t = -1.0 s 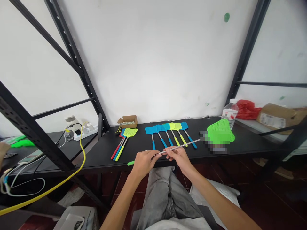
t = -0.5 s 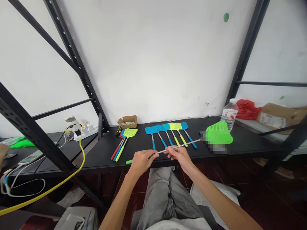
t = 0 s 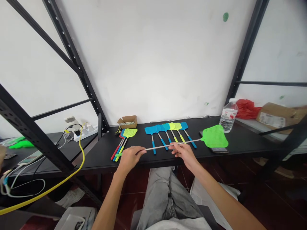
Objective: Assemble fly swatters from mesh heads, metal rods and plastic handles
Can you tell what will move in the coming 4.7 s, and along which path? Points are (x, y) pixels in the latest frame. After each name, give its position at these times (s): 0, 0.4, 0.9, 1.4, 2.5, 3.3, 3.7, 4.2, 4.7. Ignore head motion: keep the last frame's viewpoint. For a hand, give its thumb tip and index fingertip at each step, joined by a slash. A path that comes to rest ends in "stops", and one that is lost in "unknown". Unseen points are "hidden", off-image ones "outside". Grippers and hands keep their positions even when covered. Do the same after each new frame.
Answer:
green telescopic fly swatter: (175, 144) (166, 142) (170, 142) (169, 142) (167, 142) (161, 140) (157, 137) (165, 139) (164, 140)
left hand: (144, 151)/(145, 150) (137, 148)/(138, 148) (142, 149)/(143, 148) (139, 147)/(140, 148) (138, 147)/(139, 150) (132, 146)/(134, 147) (129, 145)/(131, 146) (135, 146)/(136, 146) (135, 146)/(137, 146)
right hand: (175, 143)/(172, 145) (183, 137)/(180, 137) (182, 138)/(179, 138) (182, 138)/(177, 139) (182, 137)/(178, 138) (189, 135)/(189, 134) (201, 130)/(202, 134) (201, 129)/(203, 128) (199, 131)/(201, 130)

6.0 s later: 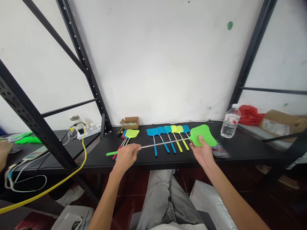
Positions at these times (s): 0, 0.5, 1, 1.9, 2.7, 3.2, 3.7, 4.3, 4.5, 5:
green telescopic fly swatter: (165, 143) (164, 144) (164, 146) (164, 146) (164, 148) (177, 141) (179, 140) (178, 141) (177, 141) (180, 141)
left hand: (139, 147)/(141, 150) (143, 148)/(145, 151) (146, 149)/(148, 151) (147, 149)/(149, 151) (154, 151)/(156, 149) (149, 151)/(150, 148) (149, 151)/(147, 153) (148, 151)/(146, 156) (148, 151)/(146, 156) (151, 152)/(148, 158)
right hand: (198, 135)/(199, 134) (193, 137)/(191, 135) (188, 140)/(186, 138) (189, 140)/(187, 137) (185, 142)/(181, 139) (197, 135)/(195, 132) (200, 133)/(197, 132) (198, 134)/(195, 133) (198, 134)/(195, 133) (201, 133)/(198, 132)

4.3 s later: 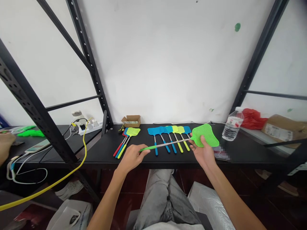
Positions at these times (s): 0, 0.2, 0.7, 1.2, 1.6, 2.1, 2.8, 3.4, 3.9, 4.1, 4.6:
left hand: (150, 150)/(147, 155) (150, 150)/(147, 155) (152, 150)/(149, 156) (152, 151)/(147, 157) (153, 151)/(148, 158) (154, 151)/(151, 158) (160, 153)/(158, 162) (162, 153)/(160, 163) (170, 159)/(168, 166) (172, 162)/(167, 169) (167, 165)/(165, 169)
right hand: (201, 136)/(197, 134) (200, 135)/(197, 134) (203, 134)/(200, 133) (203, 135)/(199, 133) (201, 136)/(197, 133) (202, 136)/(196, 134) (192, 139)/(186, 138) (190, 140)/(186, 138) (186, 141)/(181, 140) (183, 143)/(178, 143) (187, 141)/(182, 141)

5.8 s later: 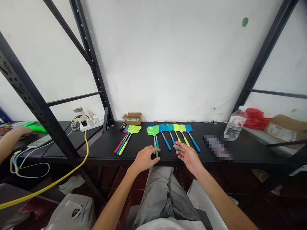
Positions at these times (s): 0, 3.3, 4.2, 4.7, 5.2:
yellow telescopic fly swatter: (129, 137) (135, 132) (179, 145) (177, 147) (178, 147)
left hand: (159, 157)/(160, 151) (130, 141)/(132, 137) (166, 159)/(172, 152) (170, 154)/(168, 157) (169, 154)/(168, 157)

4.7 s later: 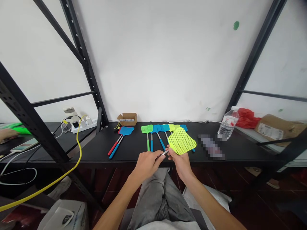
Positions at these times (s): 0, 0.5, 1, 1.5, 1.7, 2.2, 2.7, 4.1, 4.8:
yellow telescopic fly swatter: (170, 148) (171, 148) (173, 147) (177, 144) (179, 143) (174, 145) (175, 149) (173, 147) (177, 148)
left hand: (164, 156)/(163, 158) (164, 156)/(163, 159) (163, 156)/(161, 155) (161, 154)/(157, 162) (156, 154)/(154, 160) (155, 154)/(156, 153) (160, 156)/(158, 160) (159, 154)/(158, 155) (162, 155)/(161, 159)
right hand: (169, 149)/(168, 146) (171, 148)/(171, 145) (175, 145)/(175, 142) (182, 141)/(183, 138) (192, 137)/(193, 135) (192, 136)/(190, 135) (168, 150)/(163, 153) (176, 144)/(171, 146) (167, 150)/(164, 154)

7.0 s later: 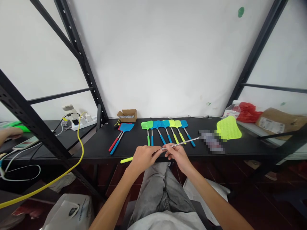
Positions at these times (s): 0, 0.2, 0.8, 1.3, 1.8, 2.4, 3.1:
yellow telescopic fly swatter: (184, 142) (186, 143) (190, 141) (188, 138) (190, 134) (190, 134) (193, 132)
left hand: (161, 151)/(160, 152) (162, 151)/(160, 154) (161, 151)/(159, 154) (157, 149)/(153, 153) (148, 147)/(147, 149) (142, 144)/(141, 144) (132, 143)/(128, 145)
right hand: (168, 145)/(164, 147) (165, 148)/(162, 150) (167, 146)/(164, 147) (174, 140)/(171, 143) (190, 132)/(187, 134) (194, 131)/(191, 133) (202, 129)/(200, 130)

